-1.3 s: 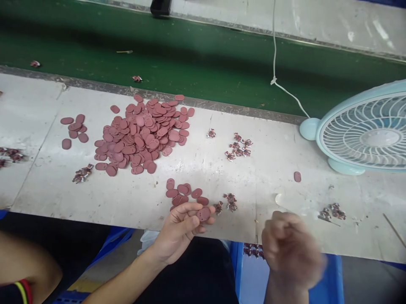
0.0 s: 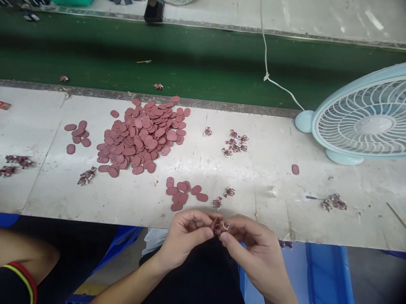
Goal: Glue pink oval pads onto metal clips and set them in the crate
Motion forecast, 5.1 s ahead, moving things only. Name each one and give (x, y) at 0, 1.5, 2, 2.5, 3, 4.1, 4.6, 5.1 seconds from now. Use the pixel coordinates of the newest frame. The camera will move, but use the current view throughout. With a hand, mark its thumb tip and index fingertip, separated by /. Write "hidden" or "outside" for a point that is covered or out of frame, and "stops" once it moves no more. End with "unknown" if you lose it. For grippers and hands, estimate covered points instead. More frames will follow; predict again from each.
translucent glue bottle: (287, 194) (287, 194) (287, 194) (287, 194) (287, 194) (277, 231) (270, 241) (273, 244)
pink oval pad: (216, 226) (246, 222) (309, 265) (284, 257) (286, 255) hidden hidden hidden
metal clip: (225, 226) (258, 226) (314, 269) (288, 261) (288, 259) hidden hidden hidden
pink oval pad: hidden hidden hidden hidden (186, 198) (222, 222) stops
left hand: (213, 232)/(211, 226) (202, 209)/(208, 201) (189, 197)/(200, 196) (195, 197)/(208, 193) (182, 197)/(187, 190) (219, 222)/(224, 211) stops
right hand: (221, 233)/(220, 231) (257, 228)/(258, 221) (315, 264)/(312, 265) (282, 254)/(284, 253) (283, 251)/(285, 249) (273, 230)/(260, 217) (251, 233)/(255, 221) (251, 236)/(254, 221)

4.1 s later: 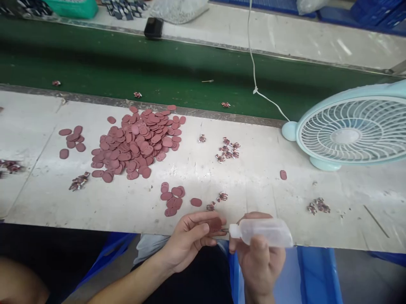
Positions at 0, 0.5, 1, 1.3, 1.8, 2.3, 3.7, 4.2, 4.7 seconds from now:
translucent glue bottle: (263, 232) (259, 242) (263, 245) (264, 246) (265, 200) stops
pink oval pad: (214, 225) (211, 224) (212, 225) (213, 224) (211, 220) (196, 209) (210, 228) (208, 228) (212, 234)
left hand: (211, 225)/(216, 214) (209, 226)/(214, 214) (209, 225)/(215, 214) (210, 224)/(216, 213) (208, 221)/(213, 211) (192, 209)/(199, 201) (205, 231)/(208, 218) (205, 234)/(204, 232) (208, 235)/(210, 240)
right hand: (259, 231)/(249, 219) (240, 234)/(245, 223) (240, 238)/(244, 224) (244, 237)/(247, 223) (278, 203)/(269, 193) (320, 173)/(315, 188) (216, 235)/(212, 227) (212, 237)/(213, 231) (214, 240)/(219, 238)

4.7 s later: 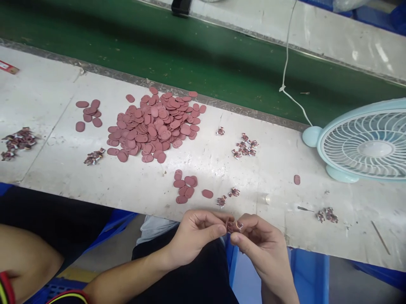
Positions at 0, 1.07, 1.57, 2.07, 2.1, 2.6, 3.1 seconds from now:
pink oval pad: (230, 226) (295, 249) (293, 274) (277, 260) (277, 260) hidden hidden
metal clip: (238, 225) (308, 257) (293, 278) (278, 262) (278, 262) hidden hidden
pink oval pad: (207, 193) (207, 193) (207, 189) (200, 188) (200, 188) (191, 190) (222, 218)
left hand: (228, 227)/(229, 232) (203, 200)/(213, 195) (216, 199)/(218, 189) unknown
right hand: (232, 233)/(237, 232) (305, 260)/(306, 254) (300, 274)/(298, 274) (277, 258)/(280, 258) (277, 258)/(280, 258) (318, 263)/(308, 260) (311, 207)/(288, 198)

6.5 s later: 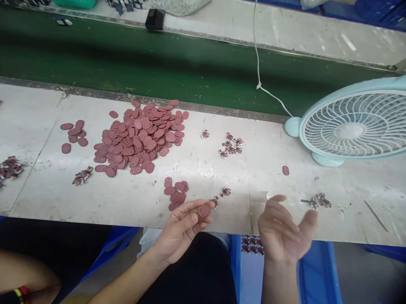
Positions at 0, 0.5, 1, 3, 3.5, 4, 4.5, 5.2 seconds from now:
translucent glue bottle: (275, 198) (275, 198) (275, 198) (275, 198) (275, 198) (275, 198) (275, 198) (270, 241)
pink oval pad: (204, 211) (202, 213) (215, 224) (312, 262) (292, 250) (296, 246) hidden hidden
metal clip: (225, 192) (228, 193) (222, 221) (314, 266) (293, 251) (298, 248) hidden hidden
pink oval pad: hidden hidden hidden hidden (184, 196) (183, 197) (216, 223) (219, 224)
left hand: (199, 215)/(203, 204) (199, 215)/(203, 206) (212, 230)/(212, 214) (187, 187)/(183, 177) (185, 197)/(185, 187) (183, 195)/(185, 187) (212, 224)/(215, 214) (216, 230)/(219, 215)
right hand: (289, 208)/(284, 197) (231, 195)/(225, 192) (219, 225)/(221, 227) (317, 260)/(316, 261) (288, 245)/(291, 244) (300, 242)/(302, 242) (304, 207)/(272, 197) (251, 234)/(257, 220)

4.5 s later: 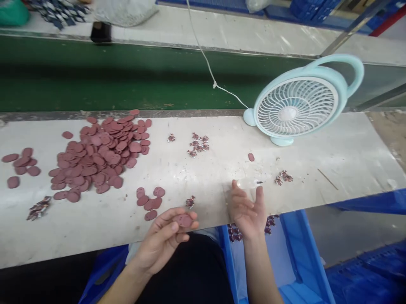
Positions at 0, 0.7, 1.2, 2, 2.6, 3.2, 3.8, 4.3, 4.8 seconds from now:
translucent glue bottle: (246, 183) (232, 223) (231, 224) (234, 226) (241, 184) stops
pink oval pad: (184, 220) (185, 220) (183, 220) (185, 220) (169, 210) (166, 212) (179, 222) (180, 219) (183, 220)
metal clip: (190, 202) (190, 202) (190, 202) (190, 202) (190, 202) (189, 204) (187, 217) (187, 214) (190, 214)
left hand: (180, 223)/(183, 212) (182, 227)/(184, 212) (180, 227)/(183, 212) (182, 227)/(184, 213) (166, 214)/(169, 203) (164, 215)/(165, 206) (178, 228)/(176, 220) (179, 226)/(178, 226) (181, 224)/(181, 224)
right hand: (263, 186)/(239, 183) (207, 221)/(213, 208) (206, 221)/(210, 210) (207, 226)/(210, 208) (249, 193)/(238, 187) (187, 206)/(188, 203) (183, 223)/(178, 214) (185, 221)/(181, 215) (187, 220)/(185, 215)

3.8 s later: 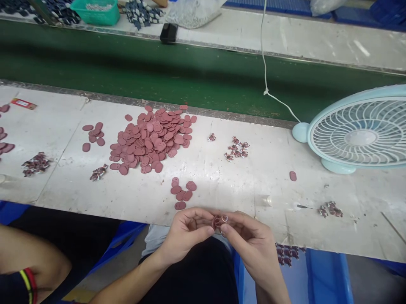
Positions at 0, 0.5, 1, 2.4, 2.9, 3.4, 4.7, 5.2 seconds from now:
pink oval pad: (217, 223) (218, 220) (222, 223) (309, 260) (306, 261) hidden hidden hidden
metal clip: (223, 220) (224, 217) (227, 219) (310, 262) (307, 263) hidden hidden hidden
left hand: (215, 229)/(213, 220) (216, 227)/(216, 227) (219, 226)/(219, 226) (202, 190)/(199, 188) (203, 198)/(199, 194) (178, 197)/(179, 195) (195, 197)/(203, 193) (207, 183)/(213, 183)
right hand: (222, 226)/(218, 215) (224, 225)/(221, 217) (226, 225)/(223, 218) (305, 256)/(309, 256) (302, 254)/(306, 254) (376, 296)/(363, 284) (219, 190)/(228, 171) (293, 214)/(276, 204)

